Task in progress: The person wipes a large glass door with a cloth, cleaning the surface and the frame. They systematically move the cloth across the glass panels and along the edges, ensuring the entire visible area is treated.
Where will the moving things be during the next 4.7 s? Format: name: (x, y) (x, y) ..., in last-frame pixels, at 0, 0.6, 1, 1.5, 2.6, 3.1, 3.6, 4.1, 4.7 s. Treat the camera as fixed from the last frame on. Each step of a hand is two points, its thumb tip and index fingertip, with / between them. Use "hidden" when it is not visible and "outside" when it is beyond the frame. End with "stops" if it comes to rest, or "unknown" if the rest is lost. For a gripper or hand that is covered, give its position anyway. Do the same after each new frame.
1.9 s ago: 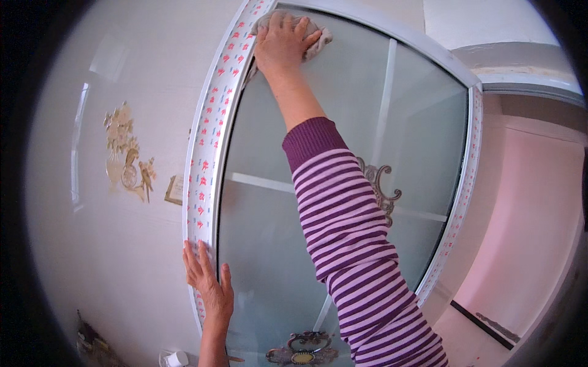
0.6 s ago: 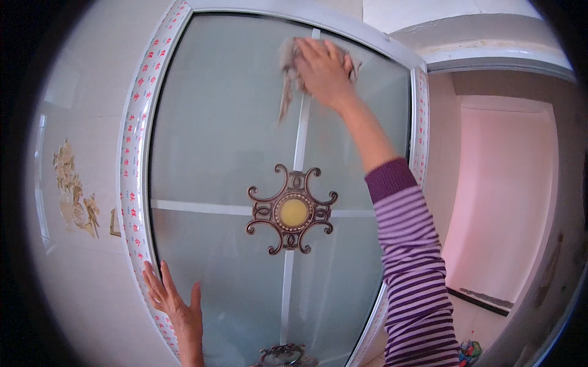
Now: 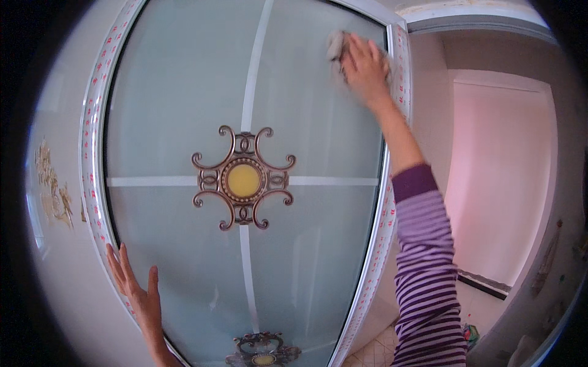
grey cleaning cloth: (358, 61) (308, 74) (292, 126) (339, 82) (349, 60) (364, 135) (340, 249) (322, 327) (321, 334)
left hand: (147, 273)/(121, 244) (189, 250)/(164, 214) (272, 184)/(265, 138) (351, 94)/(348, 65) (360, 53)/(371, 41) (367, 160)/(372, 125) (350, 279)/(339, 250) (330, 347)/(325, 329) (321, 352)/(320, 335)
right hand: (340, 65)/(344, 42) (290, 81)/(291, 55) (270, 140)/(261, 108) (315, 96)/(323, 62) (346, 46)/(347, 26) (344, 156)/(348, 122) (323, 270)/(326, 243) (312, 342)/(310, 328) (320, 345)/(313, 338)

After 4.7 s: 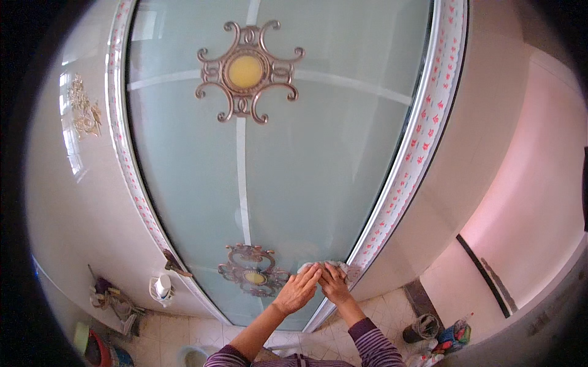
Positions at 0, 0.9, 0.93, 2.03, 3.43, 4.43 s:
grey cleaning cloth: (322, 270) (276, 186) (274, 183) outside (254, 71) (255, 251)
left hand: (314, 289)/(319, 270) (265, 187)/(270, 163) (263, 183)/(268, 159) outside (226, 98)/(248, 64) (242, 268)/(250, 257)
right hand: (319, 282)/(314, 271) (281, 222)/(305, 174) (280, 222)/(306, 172) outside (273, 97)/(257, 78) (266, 271)/(257, 260)

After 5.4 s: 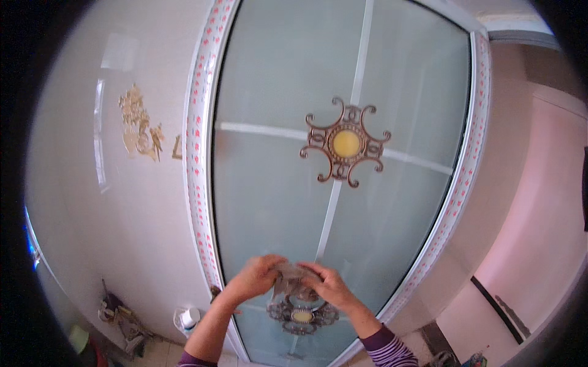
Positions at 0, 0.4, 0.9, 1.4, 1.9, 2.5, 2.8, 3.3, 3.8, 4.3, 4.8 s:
grey cleaning cloth: (290, 278) (323, 35) outside (311, 13) (275, 94) (278, 231) (275, 286) (280, 313) (282, 154) outside (263, 7)
left hand: (274, 274)/(285, 264) (299, 45)/(320, 28) outside (283, 25)/(297, 8) (253, 117)/(268, 91) (263, 245)/(272, 227) (262, 297)/(270, 285) (266, 325)/(271, 315) (250, 173)/(266, 153) outside (257, 5)/outside
right hand: (300, 283)/(297, 267) (348, 54)/(332, 28) outside (297, 29)/(307, 13) (275, 124)/(276, 98) (286, 248)/(280, 230) (285, 301)/(276, 287) (289, 326)/(282, 317) (304, 175)/(291, 153) (300, 0)/outside (272, 1)/outside

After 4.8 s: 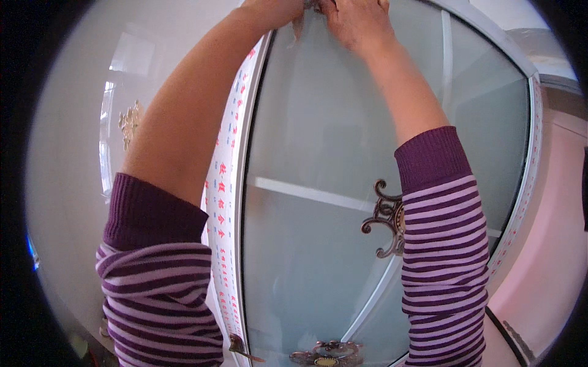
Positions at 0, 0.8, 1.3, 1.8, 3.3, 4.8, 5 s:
grey cleaning cloth: (311, 7) (269, 150) (267, 265) (267, 320) (322, 357) outside outside
left hand: (303, 4)/outside (257, 140)/(268, 103) (241, 283)/(250, 262) (254, 336)/(253, 320) outside/(318, 363) outside outside
right hand: (327, 0)/outside (287, 152)/(288, 118) (276, 291)/(266, 272) (277, 336)/(265, 323) outside/(324, 359) outside outside

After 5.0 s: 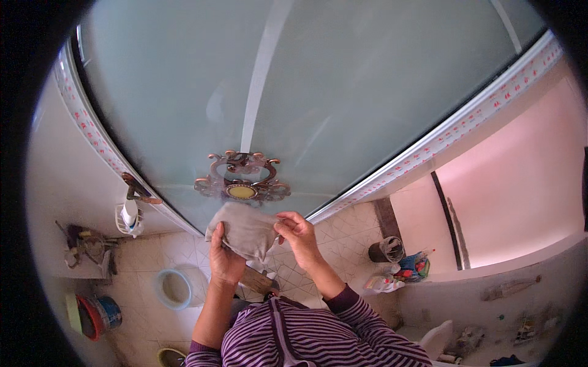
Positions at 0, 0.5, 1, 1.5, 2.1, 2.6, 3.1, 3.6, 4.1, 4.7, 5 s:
grey cleaning cloth: (244, 230) (183, 170) (237, 198) (215, 228) (228, 180) (193, 168) (207, 172) (201, 182) (190, 191) (199, 196) (202, 195)
small wooden stool: (256, 280) (256, 280) (256, 280) (256, 280) (256, 280) (256, 280) (256, 280) (256, 280) (250, 276) (259, 286) (268, 295)
left hand: (216, 225)/(233, 213) (196, 170)/(176, 158) (240, 197)/(236, 186) (198, 222)/(219, 212) (197, 226)/(206, 211) (180, 249)/(183, 238) (192, 246)/(197, 235) (231, 252)/(225, 248) (249, 263)/(240, 260) (247, 288)/(243, 286) (256, 304)/(251, 303)
right hand: (277, 225)/(277, 217) (313, 210)/(310, 202) (286, 204)/(285, 196) (232, 216)/(219, 218) (226, 187)/(231, 163) (200, 191)/(184, 175) (214, 190)/(201, 178) (208, 199)/(195, 187) (197, 204)/(186, 193) (206, 207)/(193, 200) (209, 208)/(195, 200)

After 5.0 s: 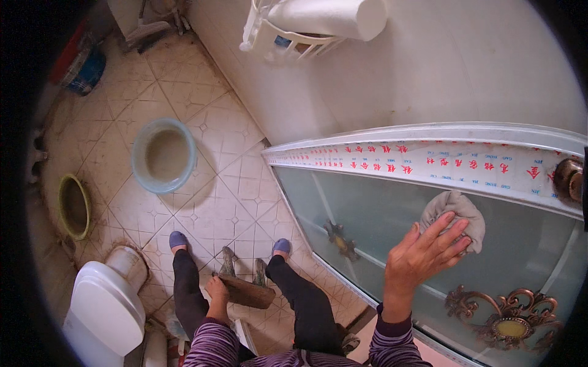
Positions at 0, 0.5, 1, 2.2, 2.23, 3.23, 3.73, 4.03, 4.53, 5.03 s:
grey cleaning cloth: (452, 221) (458, 228) (455, 219) (389, 174) (369, 180) (319, 224) (283, 202) (329, 200) (455, 159) (330, 157)
left hand: (223, 282)/(218, 273) (238, 288)/(236, 286) (258, 258)/(254, 256) (356, 196)/(375, 183) (345, 198)/(363, 184) (309, 225)/(310, 196) (289, 209)/(283, 183) (293, 220)/(291, 182) (225, 169)/(221, 149) (241, 173)/(242, 154)
right hand: (413, 227)/(443, 212) (418, 227)/(451, 216) (416, 220)/(446, 209) (370, 198)/(383, 177) (359, 198)/(369, 179) (348, 224)/(346, 211) (272, 220)/(297, 187) (329, 199)/(348, 177) (423, 163)/(436, 144) (322, 170)/(320, 154)

